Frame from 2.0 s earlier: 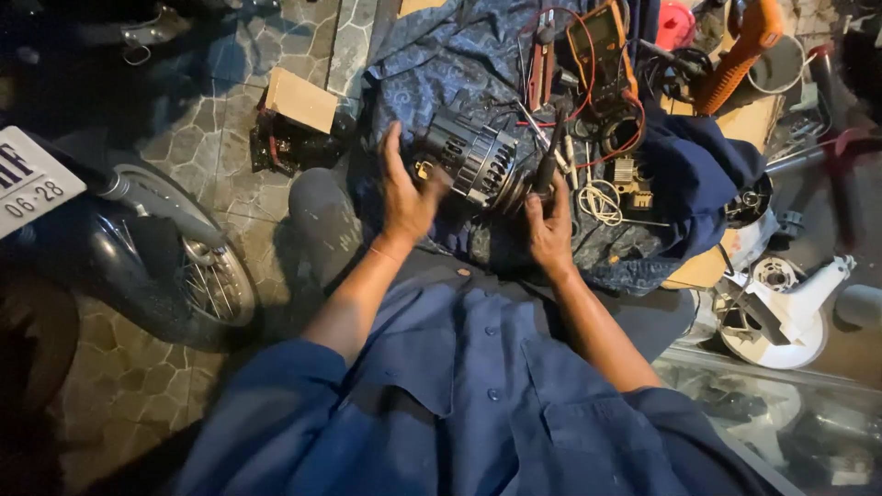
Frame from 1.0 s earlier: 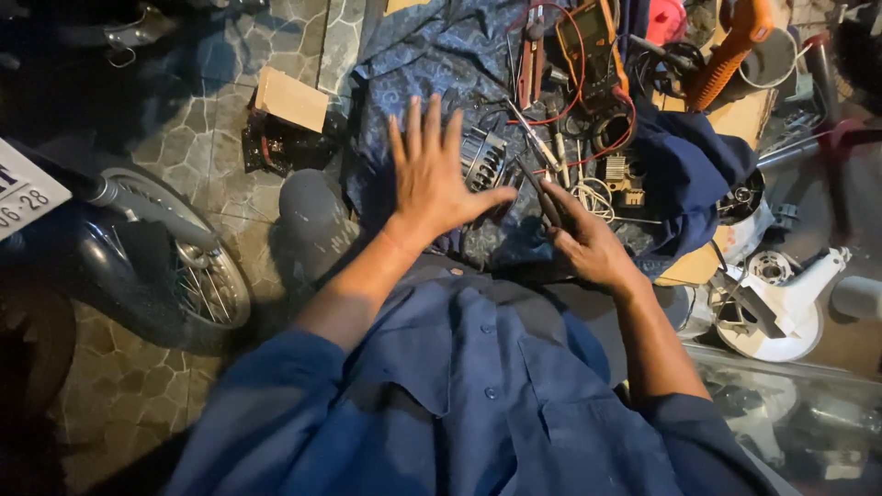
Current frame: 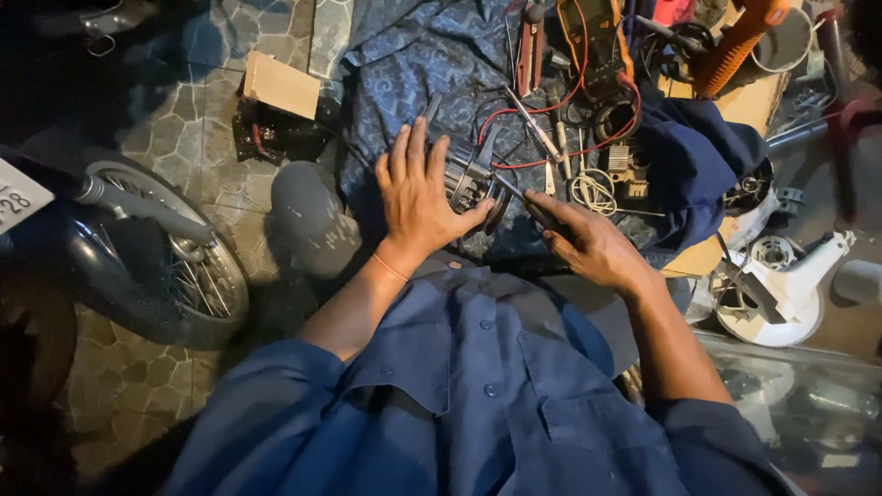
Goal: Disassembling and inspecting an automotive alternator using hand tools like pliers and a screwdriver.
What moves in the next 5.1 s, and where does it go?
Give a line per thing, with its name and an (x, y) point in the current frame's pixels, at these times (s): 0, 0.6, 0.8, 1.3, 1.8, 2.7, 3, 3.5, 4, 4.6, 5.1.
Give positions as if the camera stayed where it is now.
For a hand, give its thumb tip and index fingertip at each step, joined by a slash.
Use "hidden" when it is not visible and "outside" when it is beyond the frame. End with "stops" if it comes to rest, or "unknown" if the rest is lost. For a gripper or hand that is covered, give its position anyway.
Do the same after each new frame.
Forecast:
automotive alternator with pulley: (459, 186) (459, 183) (456, 180) (455, 182) (455, 178) (455, 185) (451, 191) (447, 192) (466, 128) (466, 149) (476, 157)
black-handled screwdriver: (537, 212) (539, 203) (537, 201) (550, 210) (532, 191) (568, 214) (538, 209) (499, 246) (534, 176) (541, 163) (535, 185)
left hand: (489, 201)/(446, 139) (487, 199)/(444, 137) (486, 200)/(444, 139) (488, 200)/(445, 140) (484, 198)/(441, 138) (488, 201)/(441, 141) (444, 120)/(407, 94) (444, 116)/(429, 106) (424, 126)/(415, 90) (417, 169)/(406, 149) (522, 199)/(445, 103)
right hand: (543, 234)/(526, 192) (554, 230)/(528, 185) (545, 219)/(523, 189) (549, 246)/(525, 185) (555, 217)/(519, 186) (561, 204)/(532, 183) (515, 196)/(520, 176) (499, 194)/(496, 189) (517, 151)/(521, 138) (507, 185)/(535, 143) (500, 210)/(528, 158)

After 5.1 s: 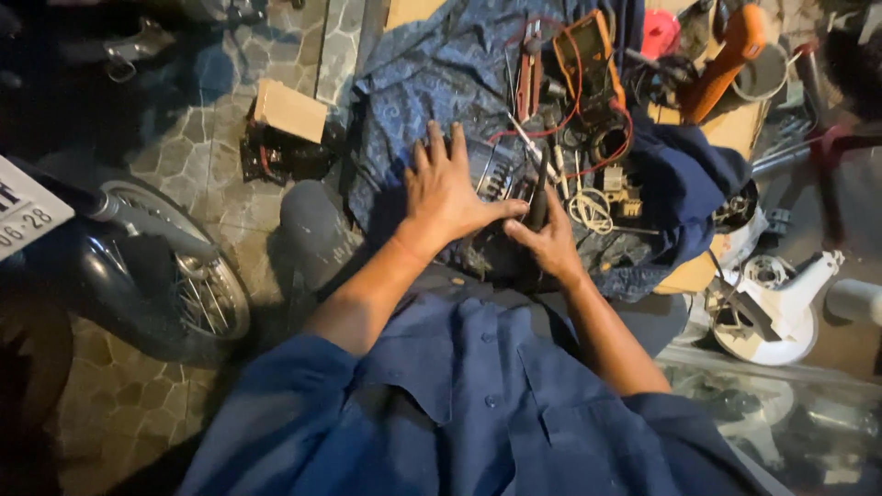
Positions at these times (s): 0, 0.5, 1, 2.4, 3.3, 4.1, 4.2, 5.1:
black-handled screwdriver: (537, 204) (551, 195) (579, 201) (568, 206) (569, 203) (572, 214) (580, 213) (588, 197)
left hand: (527, 215)/(454, 127) (514, 210)/(457, 138) (506, 224)/(473, 140) (502, 225)/(476, 143) (500, 211)/(474, 136) (502, 212)/(474, 136) (504, 210)/(475, 137) (505, 199)/(472, 129)
right hand: (504, 228)/(530, 179) (546, 205)/(539, 173) (562, 222)/(551, 187) (549, 222)/(536, 190) (558, 224)/(551, 188) (571, 243)/(592, 227) (577, 245)/(598, 221) (587, 237)/(590, 204)

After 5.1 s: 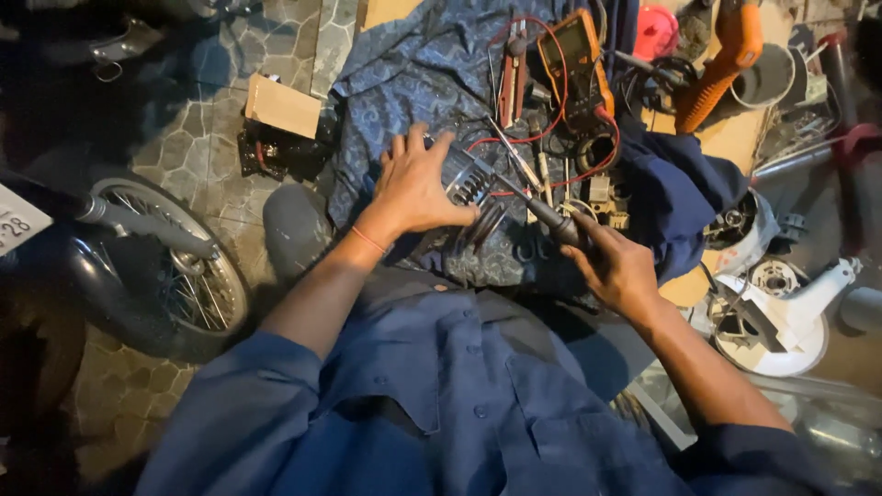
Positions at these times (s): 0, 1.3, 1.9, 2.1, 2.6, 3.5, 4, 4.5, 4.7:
automotive alternator with pulley: (458, 180) (458, 195) (450, 187) (449, 189) (460, 216) (456, 200) (451, 203) (447, 188) (448, 191)
black-handled screwdriver: (554, 222) (578, 225) (507, 160) (516, 159) (516, 167) stops
plain navy cloth: (678, 189) (678, 189) (678, 189) (678, 189) (677, 195) (627, 187) (652, 197) (644, 202) (644, 195)
left hand: (478, 213)/(448, 137) (477, 228)/(451, 150) (483, 209)/(425, 148) (480, 210)/(424, 147) (481, 262)/(440, 170) (476, 241)/(435, 157) (476, 249)/(432, 164) (467, 232)/(421, 149) (469, 231)/(423, 148)
right hand: (568, 251)/(572, 216) (588, 252)/(575, 214) (519, 197)/(523, 156) (543, 190)/(540, 160) (595, 221)/(593, 214) (606, 220)/(606, 201) (671, 246)/(675, 246) (625, 242)/(651, 240) (653, 249)/(681, 244)

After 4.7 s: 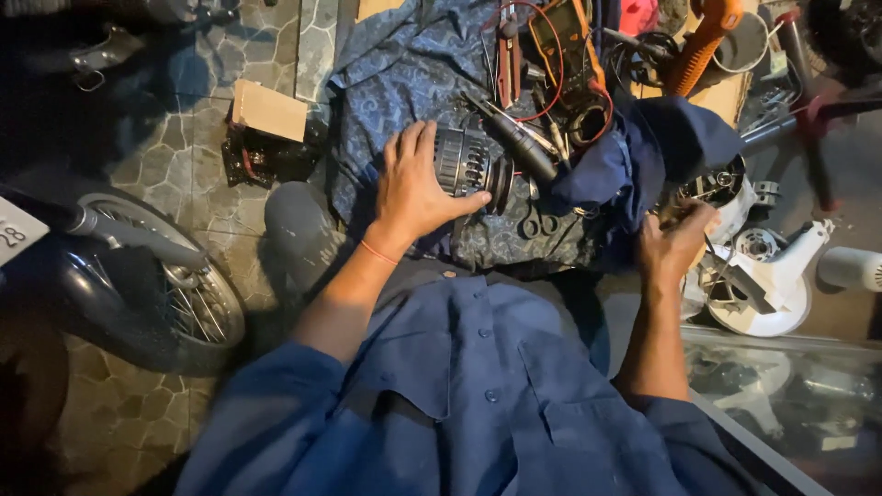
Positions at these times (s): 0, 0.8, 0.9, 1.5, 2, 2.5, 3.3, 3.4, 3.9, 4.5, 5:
automotive alternator with pulley: (459, 164) (466, 176) (467, 180) (455, 151) (457, 157) (472, 183) (464, 203) (466, 203) (467, 197) stops
combination pliers: hidden (753, 196) (719, 203) (525, 212) (537, 213) (545, 197) (523, 195) (516, 195) (515, 184) stops
left hand: (483, 201)/(431, 123) (497, 215)/(445, 137) (501, 219)/(449, 141) (475, 189)/(429, 111) (480, 194)/(431, 115) (494, 224)/(450, 146) (486, 254)/(435, 166) (479, 252)/(434, 165) (480, 243)/(437, 153) (485, 242)/(439, 154) (487, 241)/(442, 154)
right hand: (654, 211)/(681, 203) (766, 207)/(767, 174) (743, 212)/(718, 181) (511, 240)/(523, 194) (522, 234)/(529, 212) (537, 224)/(550, 194) (533, 215)/(521, 190) (524, 216)/(510, 192) (519, 212)/(513, 181) (523, 204)/(518, 176) (524, 213)/(518, 173)

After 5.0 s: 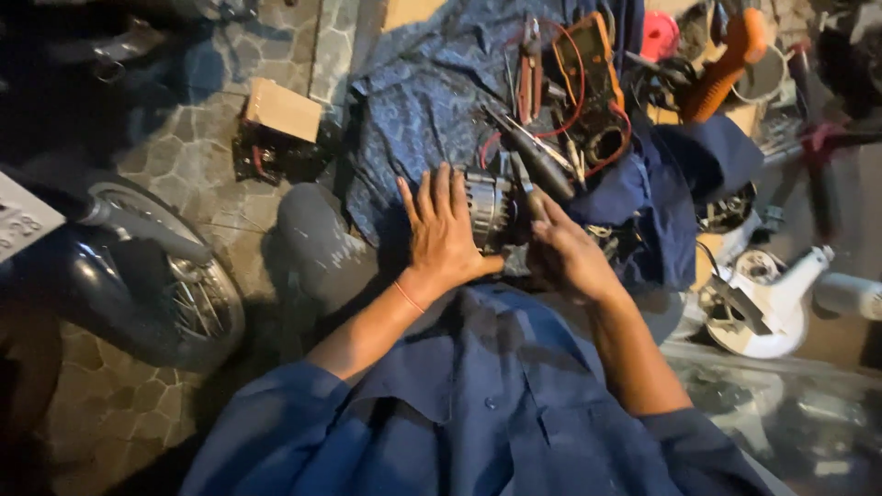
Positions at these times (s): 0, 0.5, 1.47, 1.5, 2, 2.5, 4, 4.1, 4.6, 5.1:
automotive alternator with pulley: (484, 211) (474, 172) (471, 159) (471, 158) (465, 176) (476, 183) (473, 195) (475, 197) (467, 194) (462, 187)
combination pliers: (531, 198) (543, 202) (555, 186) (562, 182) (520, 188) (624, 161) (614, 175) stops
left hand: (498, 258)/(460, 171) (505, 218)/(452, 124) (492, 197)/(449, 119) (492, 199)/(449, 120) (491, 223)/(454, 140) (491, 231)/(452, 142) (437, 201)/(420, 210) (441, 193)/(425, 203) (429, 175)/(443, 182) (416, 159)/(446, 179)
right hand: (537, 234)/(532, 193) (533, 246)/(537, 188) (552, 215)/(565, 181) (560, 213)/(573, 180) (511, 228)/(512, 182) (598, 215)/(618, 171) (533, 180)/(523, 176) (532, 181)/(515, 175) (509, 201)/(519, 181) (486, 207)/(517, 159)

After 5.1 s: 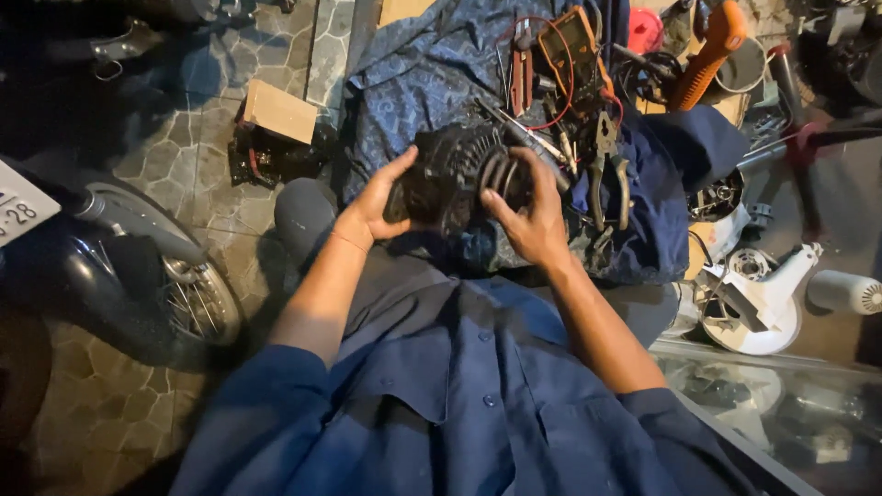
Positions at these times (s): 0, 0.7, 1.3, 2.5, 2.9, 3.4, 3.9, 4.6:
automotive alternator with pulley: (462, 175) (455, 133) (460, 133) (479, 172) (484, 179) (473, 167) (474, 166) (480, 165)
left hand: (416, 148)/(445, 170) (449, 142)/(390, 126) (460, 115)/(402, 92) (482, 212)/(422, 140) (488, 221)/(430, 147) (469, 203)/(423, 127) (469, 202)/(422, 127) (482, 199)/(439, 121)
right hand: (485, 194)/(515, 146) (478, 128)/(500, 89) (561, 131)/(552, 110) (502, 216)/(540, 162) (501, 224)/(539, 173) (486, 212)/(530, 161) (487, 212)/(534, 160) (492, 215)/(536, 155)

